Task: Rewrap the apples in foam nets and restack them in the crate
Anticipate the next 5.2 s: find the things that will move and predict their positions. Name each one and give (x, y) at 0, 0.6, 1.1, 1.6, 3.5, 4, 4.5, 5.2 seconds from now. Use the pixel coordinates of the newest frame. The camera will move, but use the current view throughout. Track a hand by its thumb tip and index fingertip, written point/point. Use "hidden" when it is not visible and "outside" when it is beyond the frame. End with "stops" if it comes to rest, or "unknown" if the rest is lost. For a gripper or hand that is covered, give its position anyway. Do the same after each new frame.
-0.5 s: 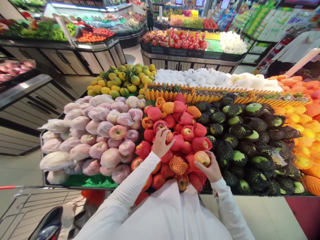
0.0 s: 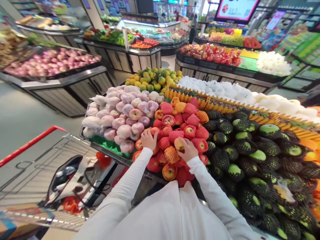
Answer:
red apple with yellow patch: (149, 138) (156, 148) (149, 141) stops
red foam net: hidden hidden hidden hidden (115, 204) (118, 196) (103, 207) (105, 177)
red foam net: hidden hidden hidden hidden hidden hidden (109, 213) (122, 187)
left hand: (156, 132)/(150, 129) (167, 149)/(159, 141) (155, 148)/(152, 139) (145, 154)/(144, 143) unknown
right hand: (178, 150)/(180, 138) (193, 151)/(201, 137) (190, 136)/(201, 125) unknown

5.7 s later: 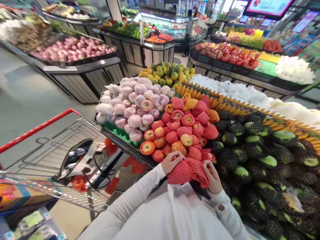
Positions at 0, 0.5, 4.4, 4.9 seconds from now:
yellow-red apple: (186, 139) (187, 140) (210, 160) (205, 168)
red foam net: (197, 171) (205, 173) (211, 168) (210, 168)
red foam net: (179, 174) hidden (214, 174) (211, 165)
left hand: (184, 157)/(183, 162) (191, 146)/(186, 136) (201, 162)/(195, 161) (198, 161)/(195, 156)
right hand: (203, 166)/(204, 167) (204, 173)/(201, 163) (216, 165)/(211, 154) (212, 168)/(206, 156)

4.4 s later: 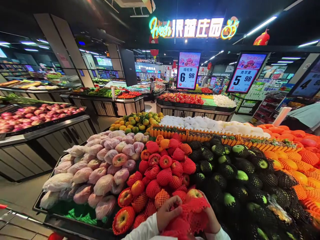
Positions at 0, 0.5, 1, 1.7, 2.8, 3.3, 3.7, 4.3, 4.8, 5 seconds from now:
yellow-red apple: (194, 200) (193, 215) (186, 213) hidden (167, 152) stops
red apple with yellow patch: (138, 187) (138, 187) (138, 187) (138, 187) (138, 187) (130, 191) (147, 229) outside outside outside
red foam net: (195, 212) (196, 213) (190, 208) hidden (167, 152) stops
red foam net: (176, 229) (172, 219) (172, 219) hidden (165, 221) outside (159, 235) outside outside outside
left hand: (183, 210)/(180, 210) (182, 209)/(179, 203) (191, 234)/(190, 198) unknown
right hand: (201, 205)/(195, 192) (198, 211)/(190, 197) (191, 208)/(187, 198) (205, 202)/(204, 193) (181, 218)/(181, 211) (191, 230)/(185, 219) (183, 233)/(180, 216) outside outside (179, 236)/outside

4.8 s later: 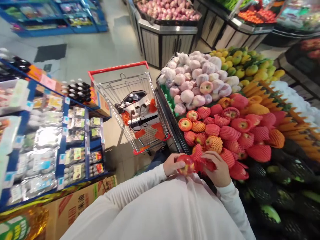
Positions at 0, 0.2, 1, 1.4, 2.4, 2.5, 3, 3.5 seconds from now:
red apple with yellow patch: (185, 164) (195, 163) (217, 159) (207, 129) (204, 134) (204, 134) (209, 117) (207, 116)
red foam net: (201, 160) (214, 167) (228, 167) (215, 133) (203, 137) (203, 136) (210, 118) (208, 116)
left hand: (186, 164)/(191, 162) (197, 163)/(197, 163) (219, 165)/(219, 158) (205, 140)/(206, 129) (200, 134)/(208, 136) (199, 137)/(210, 132) (206, 124)/(211, 116) (205, 129)/(207, 118)
right hand: (204, 162)/(202, 159) (226, 173)/(223, 177) (227, 168)/(226, 154) (216, 143)/(216, 140) (198, 135)/(211, 128) (198, 136)/(211, 129) (209, 162)/(224, 156) (224, 203)/(236, 196)

